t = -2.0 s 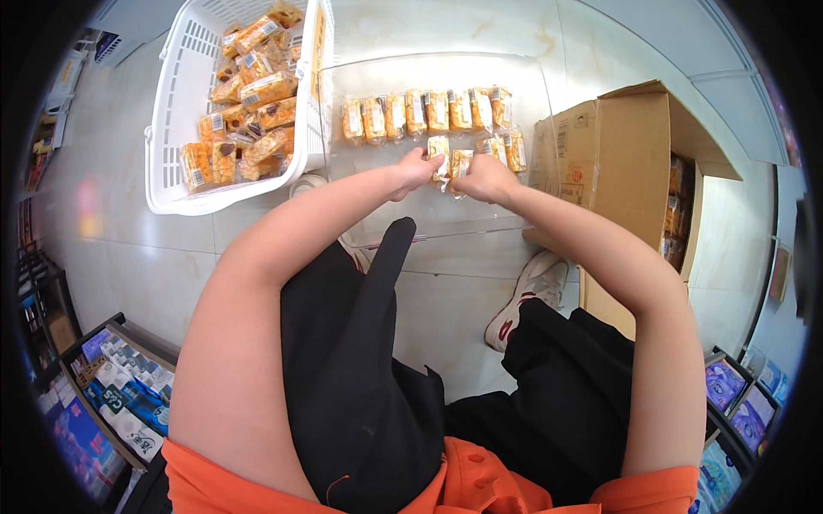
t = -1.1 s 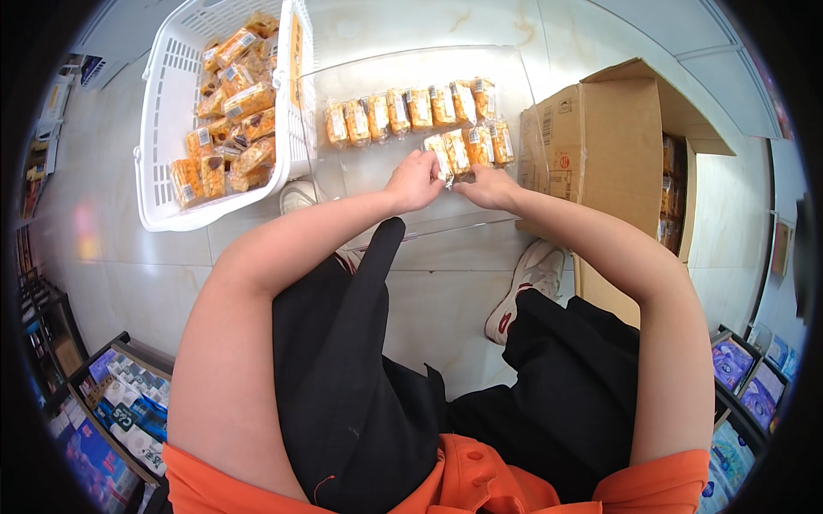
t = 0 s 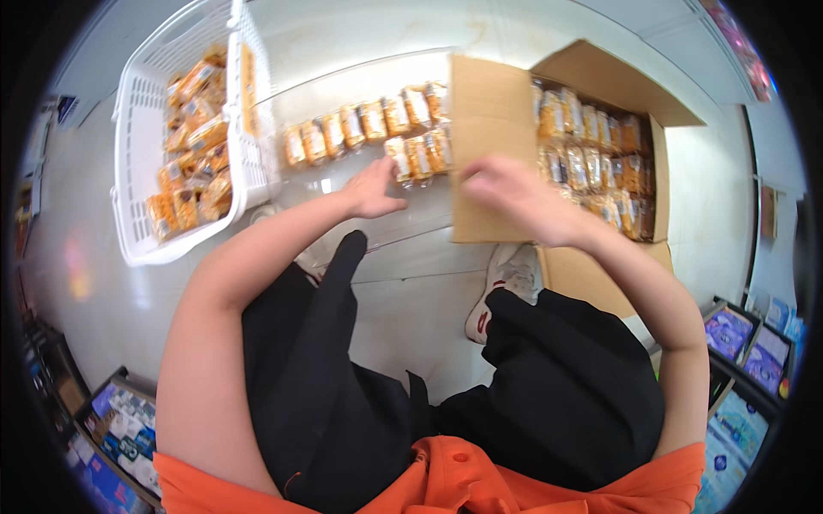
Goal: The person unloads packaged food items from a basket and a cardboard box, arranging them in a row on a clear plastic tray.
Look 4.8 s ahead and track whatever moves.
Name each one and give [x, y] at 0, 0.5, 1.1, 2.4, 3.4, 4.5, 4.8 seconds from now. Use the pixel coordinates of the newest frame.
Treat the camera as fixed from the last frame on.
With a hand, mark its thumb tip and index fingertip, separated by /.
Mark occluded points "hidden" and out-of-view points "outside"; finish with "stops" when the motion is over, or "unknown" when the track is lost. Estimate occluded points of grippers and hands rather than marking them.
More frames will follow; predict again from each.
pair of wrapped snack packets: hidden hidden hidden [341, 183] [356, 179] [371, 173] [365, 169]
left hand: [401, 205]/[393, 174] [400, 215]/[395, 194] [424, 218]/[424, 182] [314, 184]/[353, 195] [365, 200]/[330, 178] [394, 195]/[347, 177] [377, 178]/[346, 184]
right hand: [474, 186]/[471, 178] [574, 123]/[583, 115] [560, 120]/[577, 104] [340, 187]/[367, 149] [364, 225]/[367, 194] [369, 183]/[366, 161] [599, 116]/[593, 104]

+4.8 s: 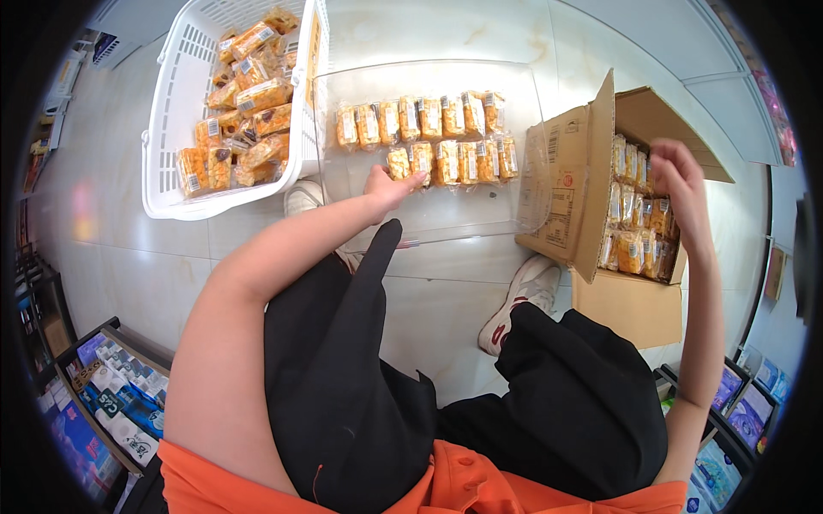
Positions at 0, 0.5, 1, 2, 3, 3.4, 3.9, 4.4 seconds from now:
wrapped orange snack packet: hidden hidden hidden [562, 153] [379, 167] stops
wrapped orange snack packet: hidden hidden hidden [594, 163] [513, 172] [513, 172] [494, 156] [350, 163]
left hand: [421, 175]/[386, 175] [427, 177]/[391, 162] [443, 179]/[385, 158] [574, 186]/[549, 133] [387, 182]/[368, 163] [415, 187]/[421, 155] [487, 205]/[497, 177] [382, 180]/[359, 174]
right hand: [648, 160]/[643, 147] [593, 227]/[602, 211] [579, 225]/[589, 212] [564, 130]/[566, 116] [592, 171]/[593, 166] [590, 174]/[593, 167] [581, 174]/[586, 167] [609, 196]/[616, 186]

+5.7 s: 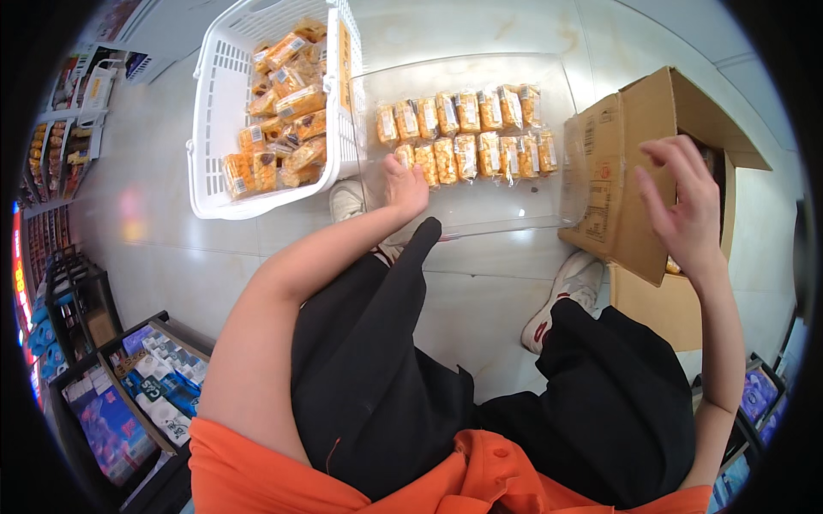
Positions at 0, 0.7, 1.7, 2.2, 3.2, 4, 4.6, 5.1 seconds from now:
wrapped orange snack packet: hidden hidden [697, 233] [626, 207] [390, 167] [396, 153] [400, 157] hidden
left hand: [424, 169]/[395, 157] [420, 180]/[410, 140] [443, 196]/[403, 168] [445, 204]/[416, 167] [459, 223]/[450, 199] [418, 209]/[407, 186] [406, 188]/[402, 163] [389, 168]/[397, 158]
right hand: [656, 169]/[656, 149] [682, 269]/[682, 237] [699, 233]/[697, 213] unknown

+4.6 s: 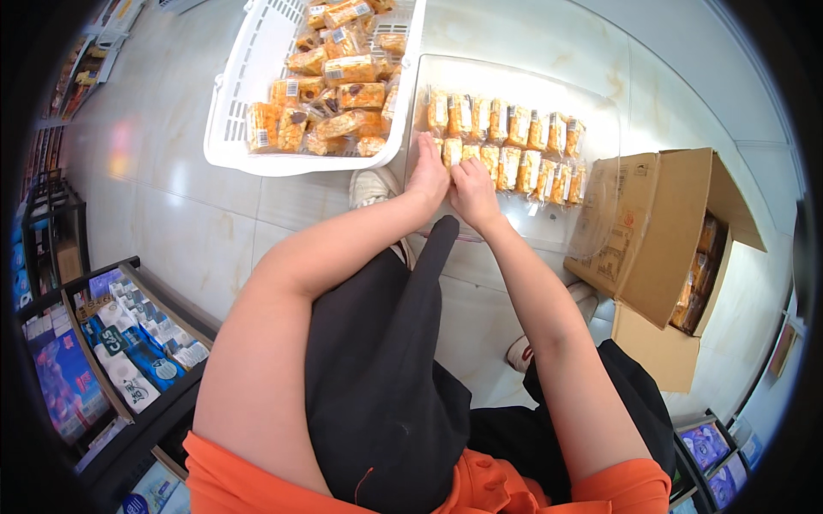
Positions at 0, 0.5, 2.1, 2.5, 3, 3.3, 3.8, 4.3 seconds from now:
cardboard box with flaps: [649, 238] [649, 238] [649, 238] [649, 238] [649, 238] [649, 238] [668, 247] [663, 246]
wrapped orange snack packet: hidden hidden [589, 221] [566, 230] [579, 230] [575, 225] [575, 221] hidden
left hand: [428, 182]/[429, 157] [414, 158]/[424, 151] [501, 231]/[518, 223] [571, 251]/[568, 226] [579, 230]/[570, 214] [582, 238]/[570, 201] [576, 234]/[573, 201] [569, 232]/[565, 218]
right hand: [453, 183]/[454, 180] [460, 180]/[462, 172] [579, 197]/[580, 181] [572, 224]/[576, 215] [589, 222]/[590, 213] [725, 239]/[723, 233] [683, 236]/[659, 243] [615, 249]/[624, 232]

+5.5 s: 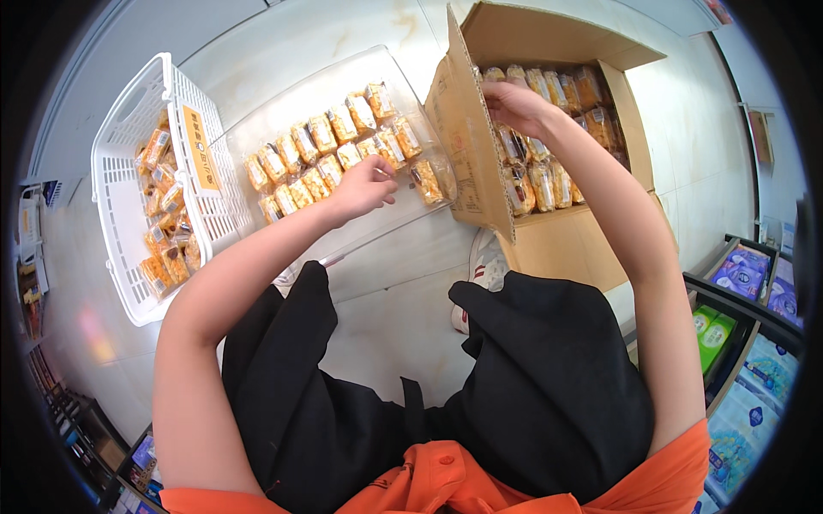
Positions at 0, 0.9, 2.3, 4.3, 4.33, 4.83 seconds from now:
wrapped orange snack packet: hidden [419, 131] [410, 189] [404, 196] stops
wrapped orange snack packet: hidden hidden hidden [372, 149] [373, 158] [380, 204]
wrapped orange snack packet: hidden hidden hidden [459, 108] [459, 109] [484, 121]
left hand: [397, 185]/[391, 176] [462, 183]/[424, 112] [411, 195]/[404, 194] [402, 135]/[414, 140] [400, 147]/[408, 150] [383, 198]/[371, 216]
right hand: [469, 85]/[469, 92] [427, 109]/[427, 97] [587, 136]/[594, 126] [439, 155]/[459, 79] [444, 151]/[464, 79] [473, 150]/[485, 101]

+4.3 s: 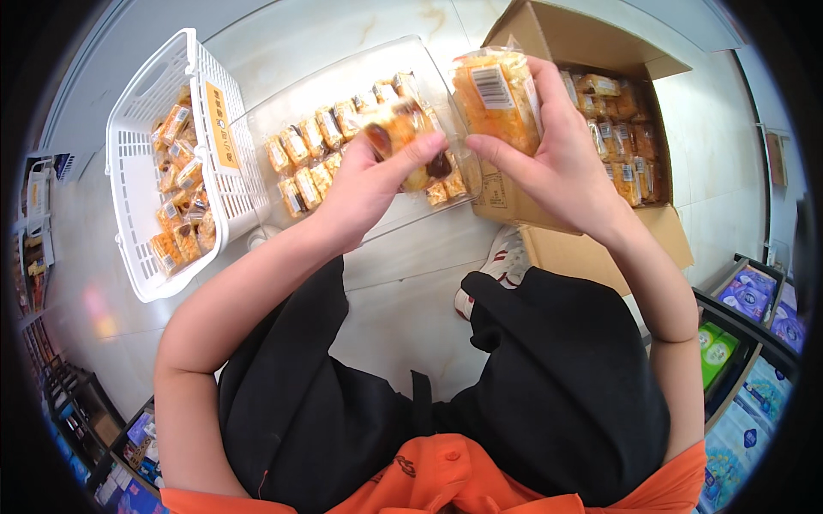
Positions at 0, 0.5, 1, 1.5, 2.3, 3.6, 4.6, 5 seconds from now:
wrapped orange snack packet: [406, 144] [401, 194] [405, 189] [408, 185] hidden [408, 187] stops
wrapped orange snack packet: [496, 103] [517, 117] [510, 120] [505, 128] [447, 160] [388, 188] stops
left hand: [434, 135]/[439, 140] [404, 188]/[391, 205] [416, 200]/[395, 186] [418, 204]/[414, 196] [461, 164]/[467, 161] [396, 183]/[373, 173] [399, 216]/[380, 203] [361, 227]/[355, 212]
right hand: [479, 142]/[502, 74] [504, 145]/[517, 98] [503, 148]/[514, 101] [499, 155]/[508, 108] [480, 221]/[468, 152] [597, 100]/[592, 70] [622, 172]/[649, 148] [617, 187]/[647, 170]

